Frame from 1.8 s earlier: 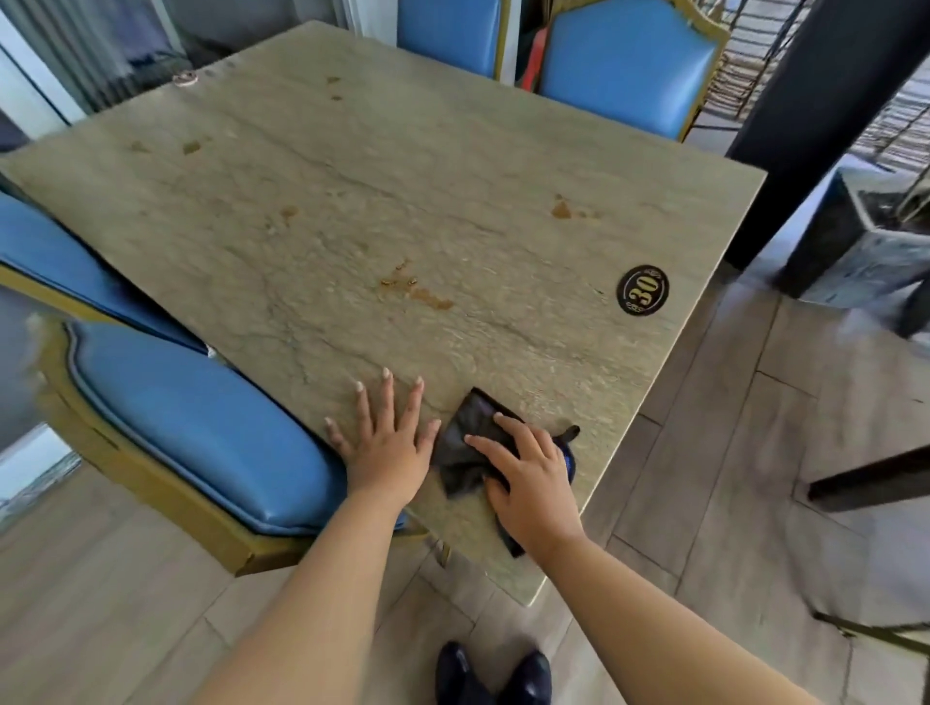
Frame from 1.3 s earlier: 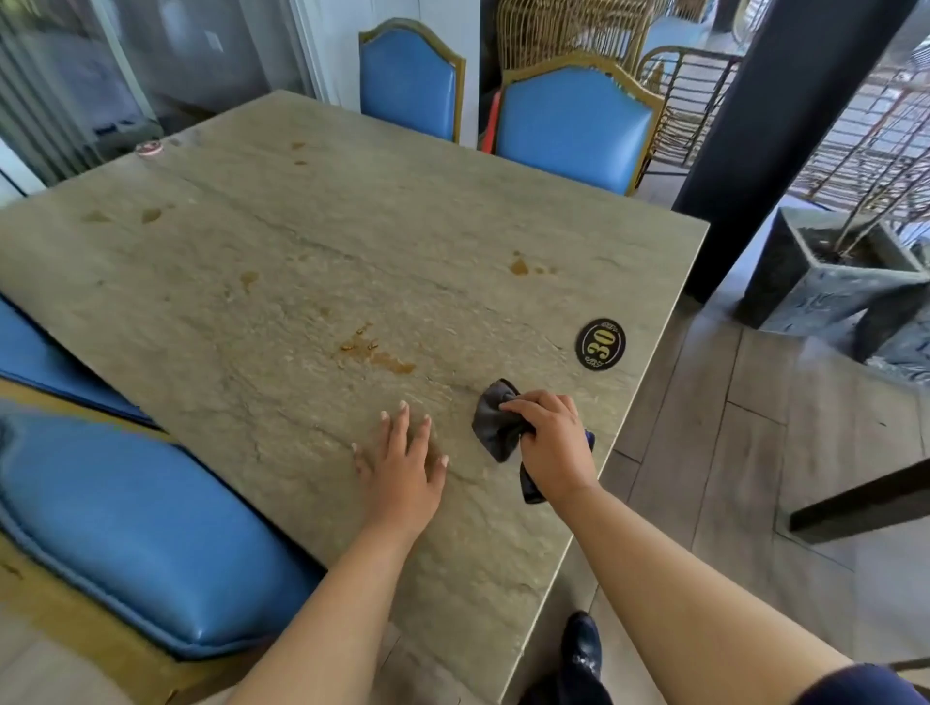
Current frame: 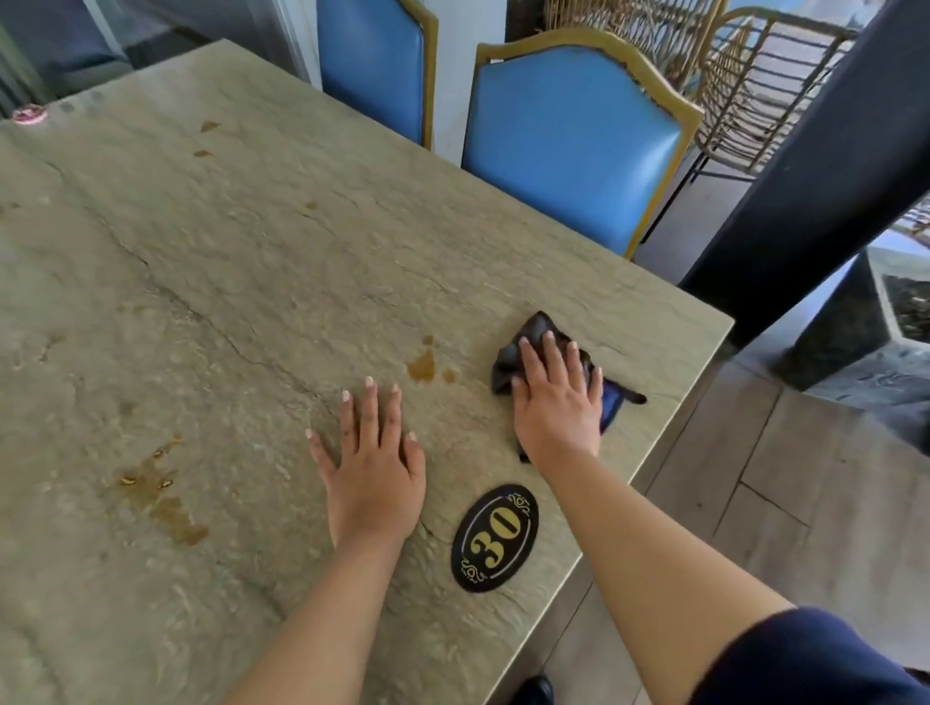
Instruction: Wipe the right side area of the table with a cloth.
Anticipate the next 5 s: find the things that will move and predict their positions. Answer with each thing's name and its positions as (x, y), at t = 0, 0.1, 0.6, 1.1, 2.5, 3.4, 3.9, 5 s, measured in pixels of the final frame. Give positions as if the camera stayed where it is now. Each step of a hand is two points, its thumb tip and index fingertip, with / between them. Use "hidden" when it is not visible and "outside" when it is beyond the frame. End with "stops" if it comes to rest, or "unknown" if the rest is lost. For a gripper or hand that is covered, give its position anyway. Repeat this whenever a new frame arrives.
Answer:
dark gray and blue cleaning cloth: (552, 381) (498, 392) (562, 382) (647, 314) (500, 306) (591, 332) (660, 329) (438, 262)
left hand: (401, 434)/(385, 387) (402, 435)/(385, 387) (463, 424)/(419, 393) (537, 392)/(487, 373) (440, 405)/(381, 393) (529, 400)/(482, 395) (565, 383)/(516, 372) (527, 316)/(480, 335)
right hand: (517, 373)/(525, 336) (462, 394)/(461, 355) (539, 393)/(519, 357) (614, 319)/(601, 288) (486, 317)/(461, 298) (601, 350)/(565, 353) (677, 348)/(640, 353) (435, 284)/(401, 278)

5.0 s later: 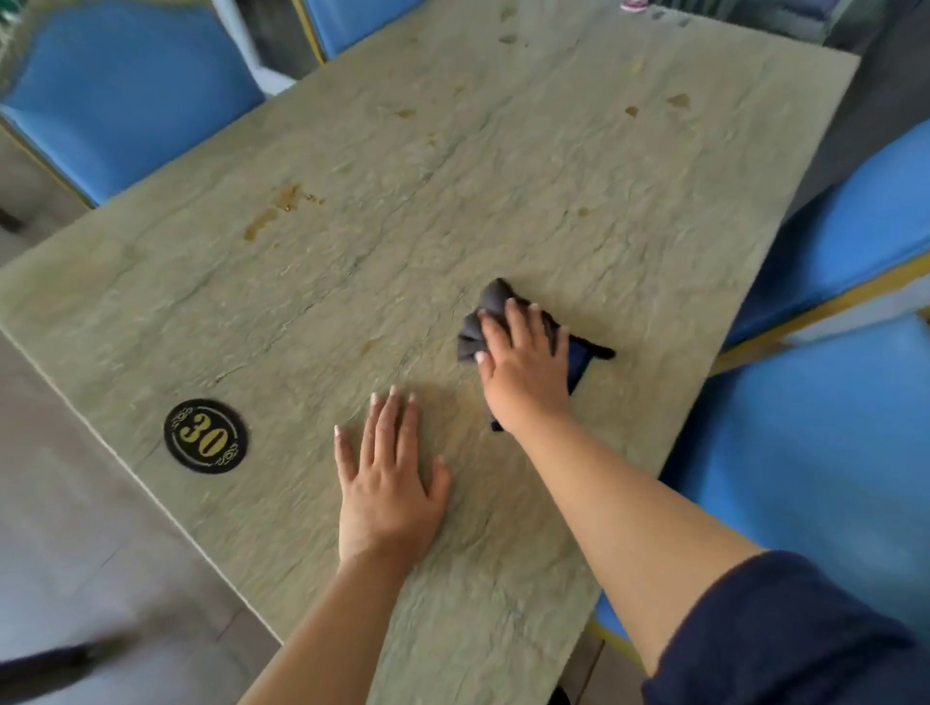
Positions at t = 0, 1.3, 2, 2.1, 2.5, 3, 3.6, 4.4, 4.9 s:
dark gray and blue cleaning cloth: (523, 350) (472, 371) (506, 413) (566, 412) (541, 343) (534, 292) (561, 249) (663, 217) (662, 178)
left hand: (438, 458)/(410, 403) (522, 368)/(473, 329) (557, 409)/(509, 369) (624, 416)/(577, 370) (582, 329)/(532, 307) (573, 284)/(532, 261) (594, 237)/(551, 223) (701, 216)/(663, 195) (607, 238)/(564, 237)
right hand: (483, 350)/(487, 314) (567, 373)/(556, 323) (565, 369)/(547, 324) (573, 351)/(545, 321) (619, 285)/(587, 263) (625, 268)/(598, 244) (648, 199)/(625, 186) (662, 181)/(631, 176) (634, 197)/(613, 175)

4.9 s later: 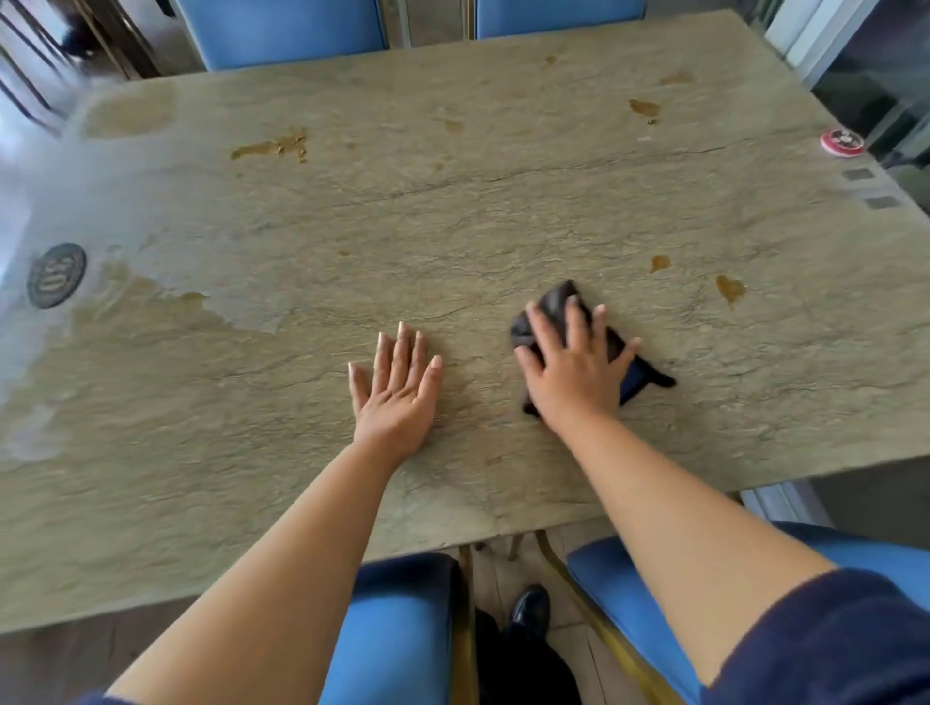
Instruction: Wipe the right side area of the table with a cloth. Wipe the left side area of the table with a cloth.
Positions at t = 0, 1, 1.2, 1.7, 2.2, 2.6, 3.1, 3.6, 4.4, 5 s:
dark gray and blue cleaning cloth: (577, 352) (629, 342) (722, 297) (766, 369) (863, 373) (793, 314) (834, 322) (847, 254) outside outside
left hand: (434, 363)/(417, 331) (567, 333)/(538, 303) (594, 347)/(550, 311) (596, 343)/(552, 313) (740, 334)/(709, 296) (737, 336)/(710, 290) (732, 333)/(698, 293) (912, 272)/(863, 234) outside outside
right hand: (520, 348)/(532, 310) (600, 354)/(579, 317) (684, 294)/(686, 261) (736, 378)/(708, 340) (835, 385)/(801, 348) (762, 322)/(736, 287) (807, 318)/(779, 286) outside outside outside

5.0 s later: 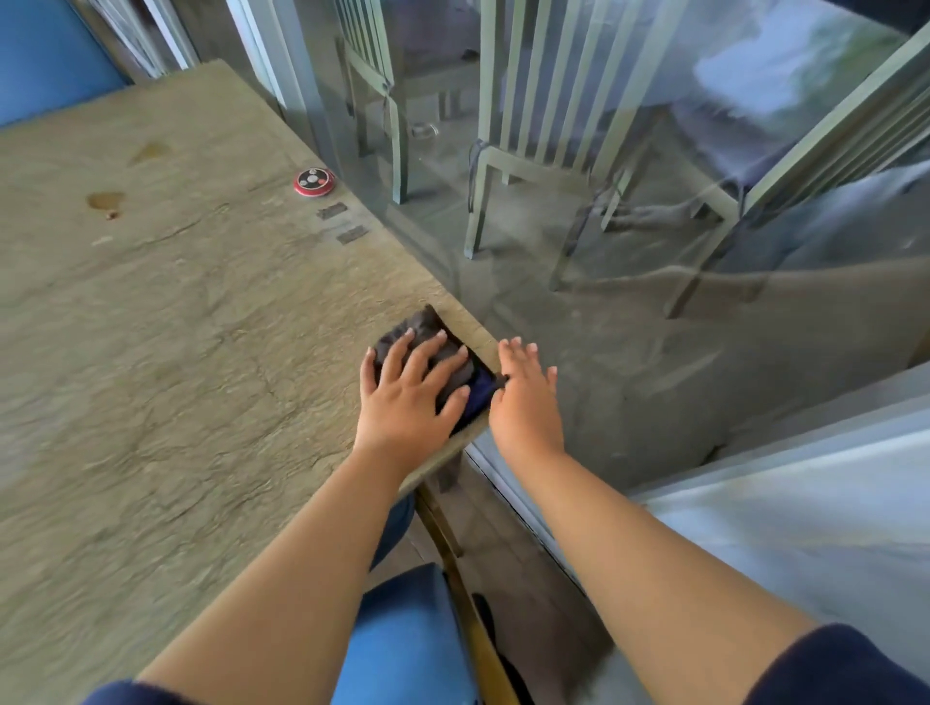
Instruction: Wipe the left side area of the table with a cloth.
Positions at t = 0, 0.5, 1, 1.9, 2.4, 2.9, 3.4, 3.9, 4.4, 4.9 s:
dark gray and blue cleaning cloth: (433, 371) (381, 360) (242, 361) (132, 336) (80, 318) (27, 402) outside outside outside outside
left hand: (463, 384)/(463, 348) (272, 391)/(254, 349) (155, 399)/(127, 362) outside outside outside outside outside outside outside
right hand: (512, 386)/(509, 332) (346, 367)/(359, 322) (233, 358)/(213, 342) (100, 340)/(119, 299) (46, 318)/(66, 281) (2, 409)/(10, 368) outside outside outside outside

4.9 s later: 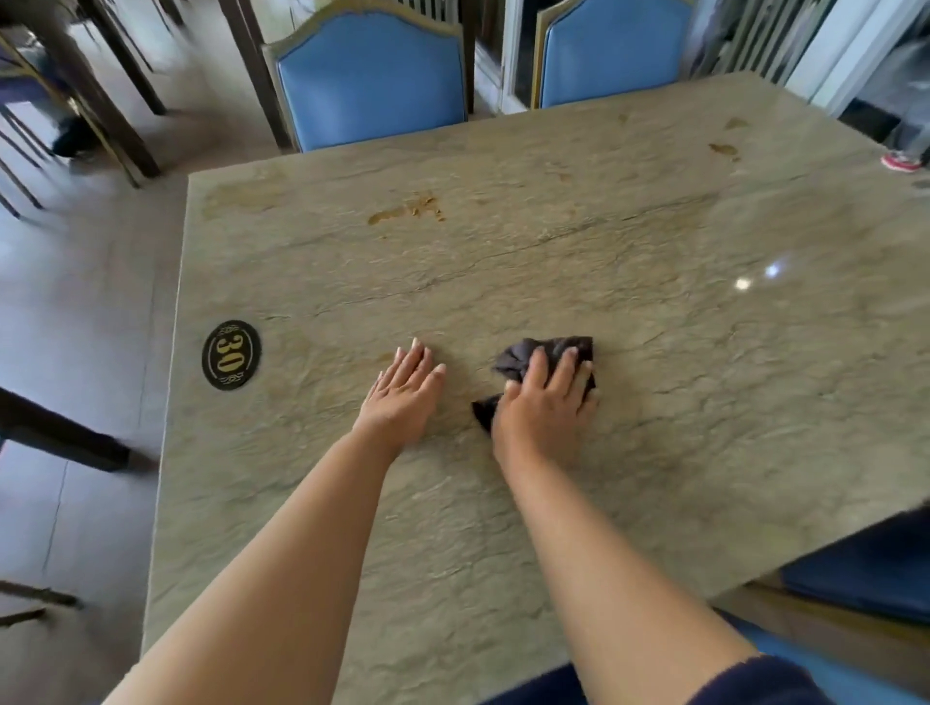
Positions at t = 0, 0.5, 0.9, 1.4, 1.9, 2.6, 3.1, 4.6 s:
dark gray and blue cleaning cloth: (538, 384) (470, 290) (451, 340) (396, 327) (355, 320) (337, 295) (359, 271) (242, 224)
left hand: (420, 381)/(422, 345) (380, 356)/(367, 318) (354, 352)/(353, 320) (316, 301)/(324, 268) (308, 280)/(321, 267) (316, 292)/(326, 245) (360, 280)/(395, 254) (227, 235)/(266, 233)
right hand: (517, 380)/(544, 347) (450, 286)/(467, 262) (445, 337)/(442, 309) (389, 324)/(399, 300) (349, 318)/(355, 295) (369, 336)/(403, 311) (371, 324)/(411, 313) (259, 259)/(298, 251)

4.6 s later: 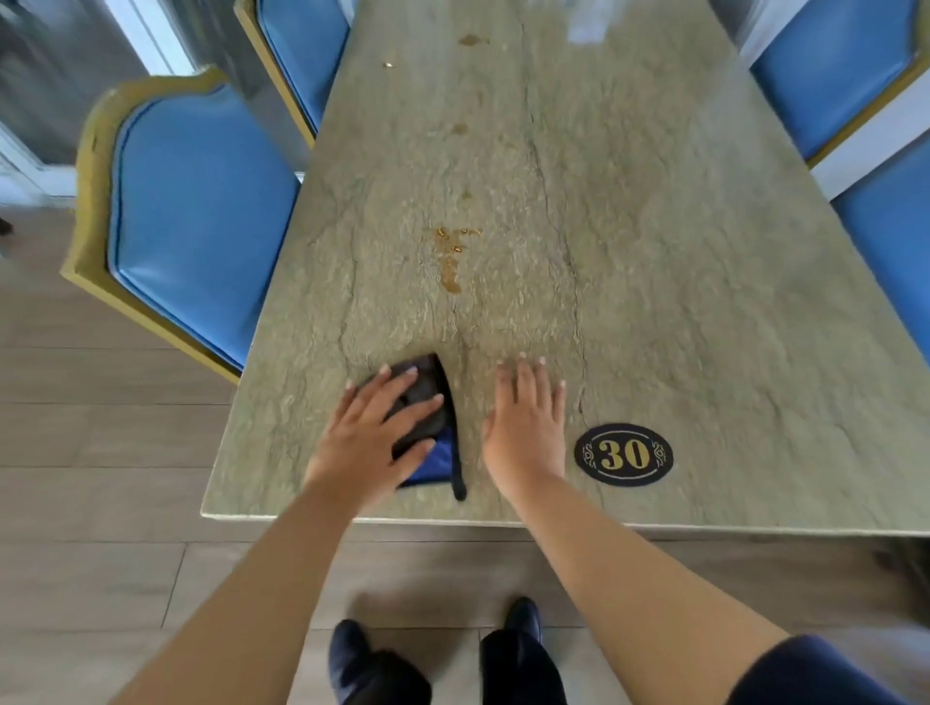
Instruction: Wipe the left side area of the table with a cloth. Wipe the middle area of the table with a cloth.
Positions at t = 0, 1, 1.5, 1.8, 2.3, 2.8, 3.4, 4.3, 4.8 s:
dark gray and blue cleaning cloth: (407, 423) (308, 445) (356, 368) (385, 301) (395, 354) (379, 374) (432, 339) (393, 263) (446, 215)
left hand: (427, 442)/(434, 396) (313, 471)/(345, 435) (370, 387)/(395, 360) (391, 318)/(413, 298) (389, 373)/(422, 366) (369, 398)/(406, 389) (398, 258)/(431, 192) (358, 252)/(436, 204) (449, 173)/(482, 167)
right hand: (495, 403)/(508, 353) (374, 412)/(380, 368) (464, 347)/(479, 322) (466, 346)/(485, 324) (480, 361)/(496, 332) (445, 403)/(475, 372) (421, 303)/(466, 305) (384, 257)/(416, 236) (443, 211)/(474, 192)

